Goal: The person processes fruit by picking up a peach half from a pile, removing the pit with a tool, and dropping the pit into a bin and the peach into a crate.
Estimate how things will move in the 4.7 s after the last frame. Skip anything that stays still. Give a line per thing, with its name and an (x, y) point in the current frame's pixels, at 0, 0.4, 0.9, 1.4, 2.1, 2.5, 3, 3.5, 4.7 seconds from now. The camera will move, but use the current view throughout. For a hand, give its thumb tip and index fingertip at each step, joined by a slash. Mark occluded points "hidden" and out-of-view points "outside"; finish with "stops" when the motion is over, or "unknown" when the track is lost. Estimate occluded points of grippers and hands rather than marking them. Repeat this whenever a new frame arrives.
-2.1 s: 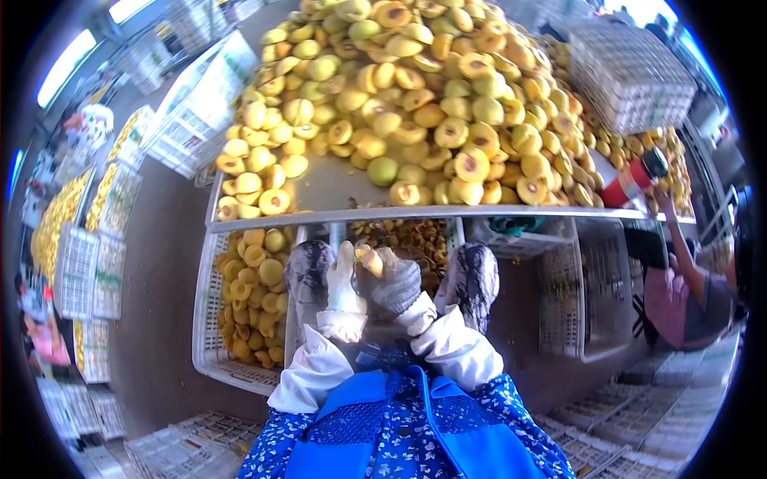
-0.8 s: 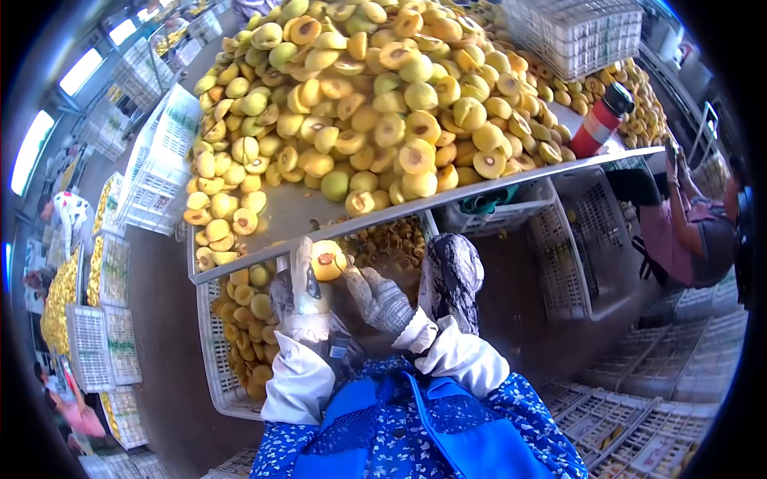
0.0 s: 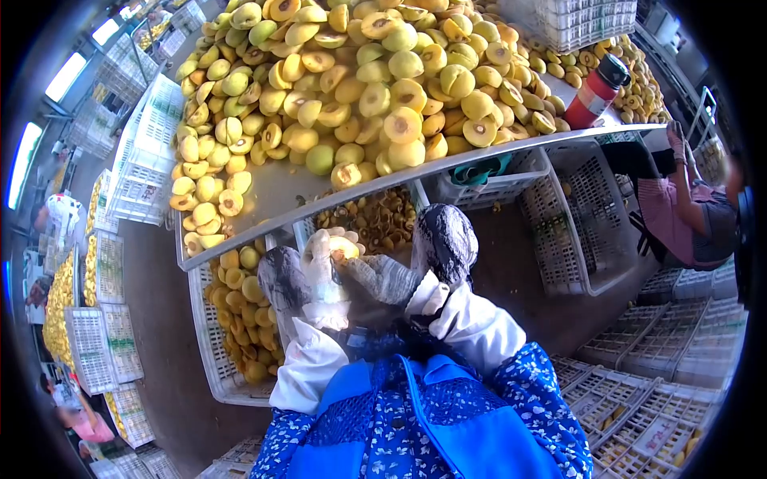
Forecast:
metal pitting tool: (344, 262) (345, 271) (338, 240) (360, 226) (340, 257) (314, 236) (330, 253) (335, 266) (336, 249)
yellow peach half: (342, 250) (337, 247) (324, 240) (311, 256) hidden hidden hidden hidden hidden
yellow peach half: (230, 202) (230, 202) (230, 202) (230, 202) (252, 213) (265, 219) (312, 237) (327, 249) hidden
left hand: (321, 234)/(338, 233) (317, 228)/(340, 230) (297, 232)/(317, 231) (286, 243)/(304, 237) (240, 208)/(231, 183) (241, 211)/(271, 207) (282, 233)/(307, 225) (292, 230)/(326, 232) (254, 188)/(242, 172)
right hand: (348, 264)/(341, 277) (359, 262)/(337, 263) (324, 258)/(341, 239) (349, 232)/(355, 228) (336, 259)/(341, 255) (321, 251)/(316, 239) (338, 276)/(327, 250) (343, 271)/(336, 285) (339, 253)/(341, 271)

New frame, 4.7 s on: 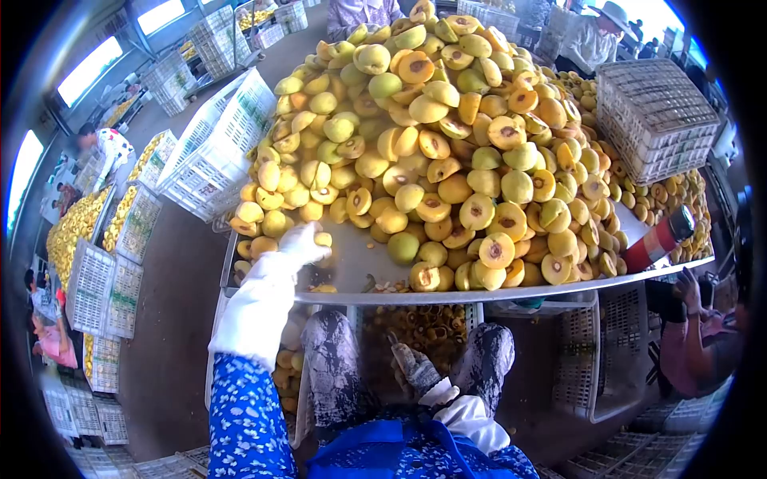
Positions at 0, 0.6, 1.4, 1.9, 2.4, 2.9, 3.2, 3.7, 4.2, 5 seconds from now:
metal pitting tool: (394, 344) (403, 342) (402, 384) (406, 391) (392, 389) (395, 377) (394, 383) (407, 380) (418, 382) (405, 351)
yellow peach half: (321, 241) (395, 331) (395, 355) (405, 373) (394, 368) (396, 360) (403, 368) (337, 349) hidden hidden
yellow peach half: (424, 277) (424, 277) (424, 277) (424, 277) (424, 277) (424, 277) (424, 277) (424, 277) (434, 275) (408, 349)
left hand: (328, 249)/(318, 225) (381, 334)/(375, 317) (385, 342)/(399, 342) (398, 352)/(414, 361) (376, 344)/(404, 352) (375, 339)/(398, 343) (385, 346)/(408, 353) (308, 330)/(333, 324) (447, 285)/(419, 260) (385, 336)/(410, 332)
right hand: (397, 349)/(392, 364) (405, 354)/(409, 349) (413, 373)/(398, 393) (410, 398)/(398, 400) (397, 409)/(388, 391) (401, 394)/(396, 385) (402, 388)/(387, 405) (408, 388)/(418, 381) (417, 386)/(419, 381) (412, 365)/(410, 352)

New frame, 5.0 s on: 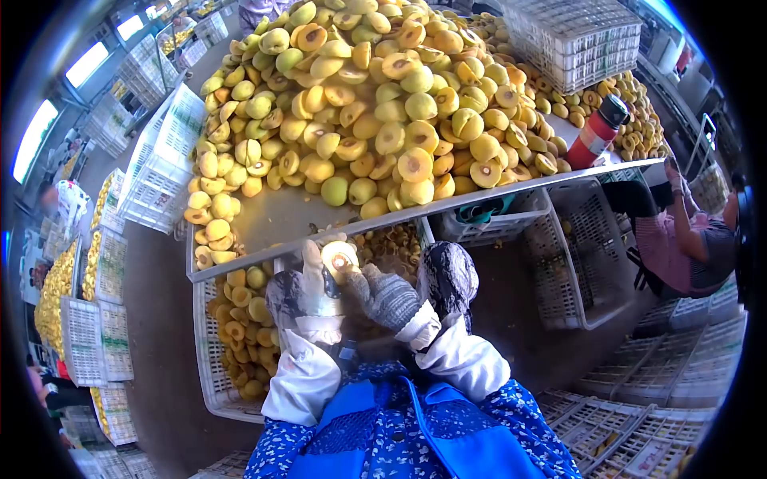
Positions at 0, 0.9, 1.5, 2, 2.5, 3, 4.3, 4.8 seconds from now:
metal pitting tool: (349, 273) (356, 300) (349, 311) (359, 304) (362, 307) hidden (361, 274) (328, 301)
yellow peach half: (339, 257) (353, 275) (348, 288) (361, 288) (365, 290) (384, 297) hidden hidden
green-skinned peach half: (334, 190) (334, 190) (334, 190) (334, 190) (334, 190) (334, 190) (340, 192) (312, 245)
left hand: (308, 242)/(338, 242) (341, 259)/(350, 258) (326, 266)/(355, 270) (336, 265)/(366, 271) (334, 263)/(356, 270) (361, 276)/(377, 277) (346, 204)/(347, 170) (282, 232)/(308, 223)
right hand: (358, 284)/(356, 274) (370, 291)/(355, 311) (358, 305)/(345, 319) (361, 310)/(347, 314) (370, 305)/(364, 317) (372, 302)/(366, 317) (363, 279)/(367, 295) (342, 324)/(331, 321)

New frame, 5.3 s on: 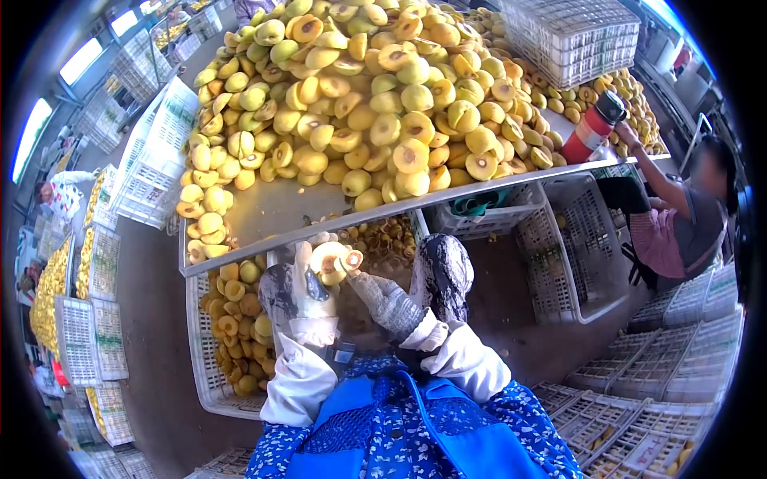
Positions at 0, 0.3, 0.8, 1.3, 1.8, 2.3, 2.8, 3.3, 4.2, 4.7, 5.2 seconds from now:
metal pitting tool: (354, 273) (354, 277) (356, 279) (361, 295) (366, 318) (347, 289) (339, 294) (331, 285) (372, 283) (344, 256) (342, 269)
green-skinned peach half: (330, 262) (343, 262) (345, 266) (357, 280) (358, 287) (317, 270) (323, 272) (328, 269) hidden hidden hidden
yellow peach half: (312, 162) (312, 162) (312, 162) (312, 162) (312, 162) (312, 162) (312, 162) (312, 162) (307, 153) (300, 240) (330, 259)
left hand: (331, 255)/(324, 240) (326, 253)/(338, 242) (318, 260)/(339, 251) (335, 257)/(360, 261) (338, 265)/(363, 268) (288, 255)/(314, 248) (283, 260)/(312, 254) (304, 269)/(328, 260) (311, 179)/(326, 162) (276, 229)/(304, 226) (304, 249)/(326, 244)
right hand: (359, 292)/(347, 279) (358, 303)/(350, 276) (363, 287)/(347, 294) (367, 294)/(369, 319) (371, 314)/(370, 334) (357, 306)/(350, 301) (344, 307)/(361, 298) (328, 301)/(333, 276) (364, 298)/(367, 288) (352, 279)/(347, 270) (345, 287)/(341, 272)

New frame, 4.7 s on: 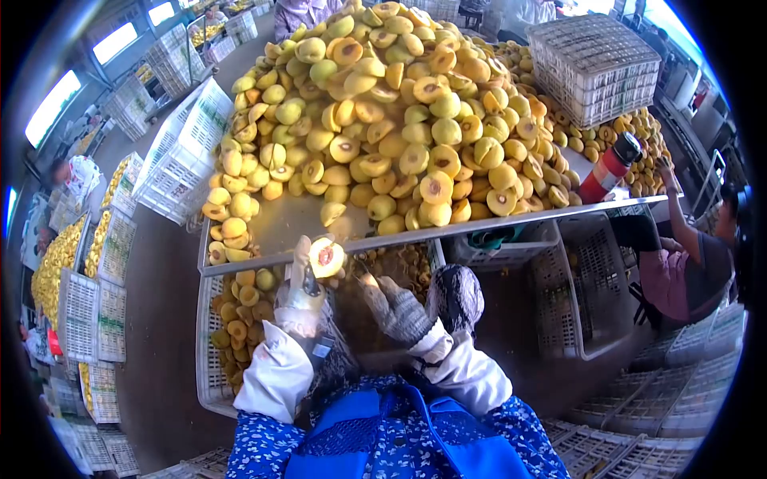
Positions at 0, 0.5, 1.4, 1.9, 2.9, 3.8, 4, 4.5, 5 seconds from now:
metal pitting tool: (364, 277) (362, 289) (379, 305) (386, 318) (376, 328) (351, 304) (330, 313) (373, 301) (385, 302)
yellow peach half: (326, 256) (353, 277) (378, 292) (385, 305) (353, 301) (308, 316) (317, 312) hidden hidden
yellow peach piece: (332, 213) (332, 213) (332, 213) (332, 213) (332, 213) (332, 213) (332, 213) (332, 213) (307, 231)
left hand: (304, 243)/(331, 244) (329, 265)/(350, 263) (361, 263)/(381, 278) (380, 281)/(387, 295) (328, 273)/(348, 284) (269, 300)/(308, 295) (284, 299)/(324, 301) (242, 280)/(230, 281) (323, 239)/(310, 222)
right hand: (369, 299)/(365, 290) (363, 305)/(360, 291) (389, 307)/(380, 322) (387, 324)/(384, 336) (376, 334)/(361, 338) (336, 320)/(337, 306) (316, 323)/(312, 306) (360, 309)/(357, 306) (379, 303)/(374, 300)

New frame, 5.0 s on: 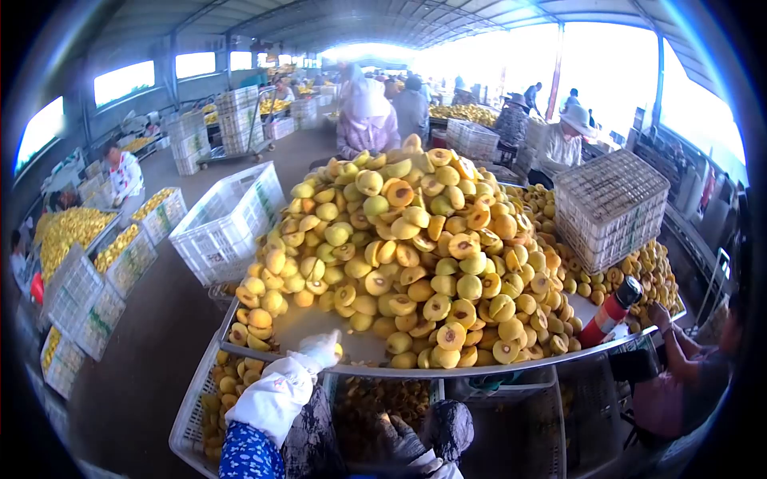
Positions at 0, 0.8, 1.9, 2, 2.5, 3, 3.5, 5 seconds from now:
metal pitting tool: (386, 423) (362, 408) (361, 419) (363, 421) (363, 421) (370, 425) stops
yellow peach piece: (336, 351) (342, 399) (359, 407) (362, 409) (364, 408) (369, 411) (372, 405) hidden
left hand: (342, 357)/(334, 339) (341, 391)/(344, 381) (343, 385)/(364, 396) (349, 387)/(368, 400) (345, 395)/(365, 397) (353, 390)/(376, 399) (359, 387)/(377, 394) (295, 262)/(279, 246)
right hand: (381, 423)/(377, 419) (364, 417)/(364, 412) (364, 426)/(358, 425) (366, 432)/(360, 425) (360, 437)/(354, 425) (377, 433)/(360, 423) (376, 422)/(363, 433) (361, 430)/(358, 429)

